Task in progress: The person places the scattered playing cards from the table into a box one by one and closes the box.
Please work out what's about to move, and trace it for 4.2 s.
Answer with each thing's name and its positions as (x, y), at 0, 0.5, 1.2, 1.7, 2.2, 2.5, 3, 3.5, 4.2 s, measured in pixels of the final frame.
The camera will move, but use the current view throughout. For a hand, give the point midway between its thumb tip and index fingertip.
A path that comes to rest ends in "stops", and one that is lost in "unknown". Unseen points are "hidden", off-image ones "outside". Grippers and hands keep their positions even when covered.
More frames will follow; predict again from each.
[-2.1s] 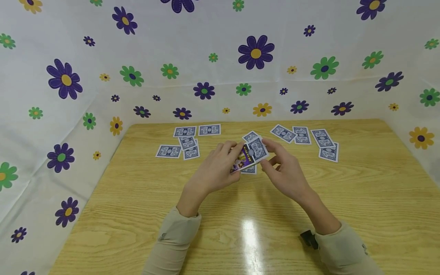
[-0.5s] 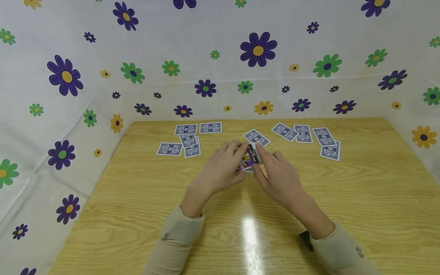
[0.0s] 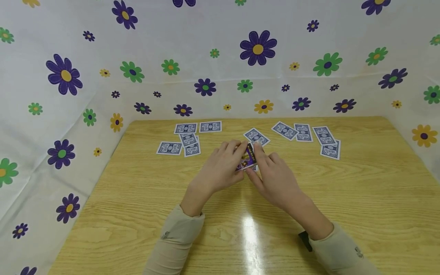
purple playing card box: (244, 157) (232, 151) (228, 150) (230, 152) (232, 151) (232, 152) (233, 152) (233, 153) (233, 156)
blue-backed playing card: (250, 166) (250, 166) (247, 162) (248, 165) (254, 170) (255, 169) (257, 166) (267, 156) (273, 137)
left hand: (237, 155) (225, 148) (220, 147) (221, 148) (222, 149) (222, 149) (223, 150) (223, 151) (225, 155)
right hand: (243, 156) (255, 146) (241, 158) (241, 159) (245, 162) (248, 164) (253, 156) (264, 147) (271, 138)

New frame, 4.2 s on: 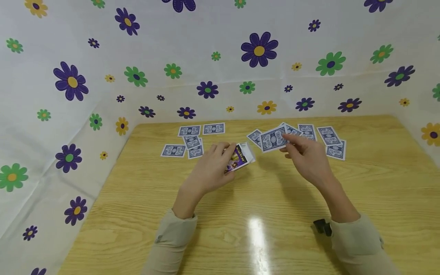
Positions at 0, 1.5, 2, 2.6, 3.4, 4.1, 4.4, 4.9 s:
blue-backed playing card: (274, 139) (261, 148) (258, 149) (258, 151) (253, 154) (252, 156) (252, 156) hidden
right hand: (274, 140) (265, 149) (262, 148) (260, 150) (256, 154) (250, 158) (249, 158) (246, 160)

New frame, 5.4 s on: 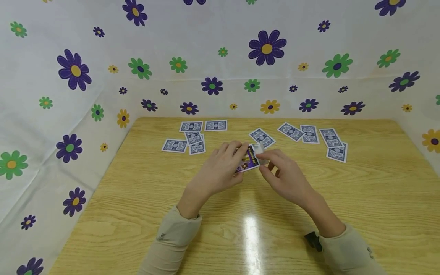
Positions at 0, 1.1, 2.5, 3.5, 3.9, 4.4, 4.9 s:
blue-backed playing card: (331, 137) (331, 137) (333, 136) (337, 131) (329, 129) (319, 131) (306, 138)
right hand: (249, 161) (310, 141) (328, 141) (330, 132) (326, 131) (317, 130) (305, 129)

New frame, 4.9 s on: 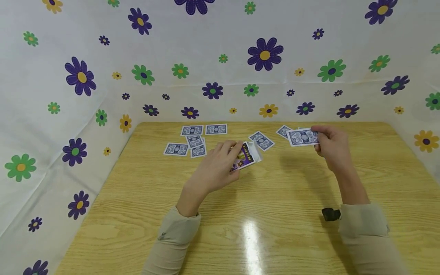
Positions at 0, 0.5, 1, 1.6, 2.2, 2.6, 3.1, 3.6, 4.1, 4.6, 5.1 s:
blue-backed playing card: (303, 137) (288, 145) (277, 148) (273, 149) (271, 151) (269, 152) (264, 152) (260, 153) (258, 156) (258, 155) hidden
right hand: (303, 131) (287, 136) (279, 139) (275, 139) (272, 142) (269, 143) (267, 144) (262, 150) (257, 153) (256, 153) (253, 155)

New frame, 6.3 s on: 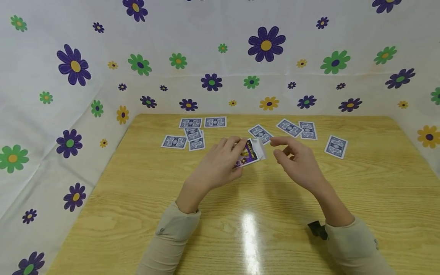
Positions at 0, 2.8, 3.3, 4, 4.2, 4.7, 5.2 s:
blue-backed playing card: (336, 147) hidden (341, 145) (329, 144) (326, 143) (311, 145) (294, 142)

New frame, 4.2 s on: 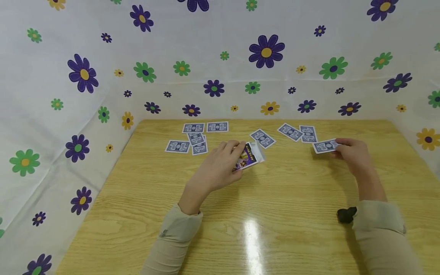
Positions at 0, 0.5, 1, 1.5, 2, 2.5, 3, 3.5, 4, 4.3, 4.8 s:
blue-backed playing card: (326, 146) (312, 148) (295, 145) (282, 148) (279, 149) (278, 151) (275, 152) (271, 153) (270, 152) (268, 153) (264, 154)
left hand: (235, 154) (236, 155) (236, 156) (238, 156) (242, 159) stops
right hand: (322, 142) (308, 142) (291, 141) (278, 145) (275, 147) (274, 149) (271, 151) (267, 152) (269, 150) (267, 151) (264, 154)

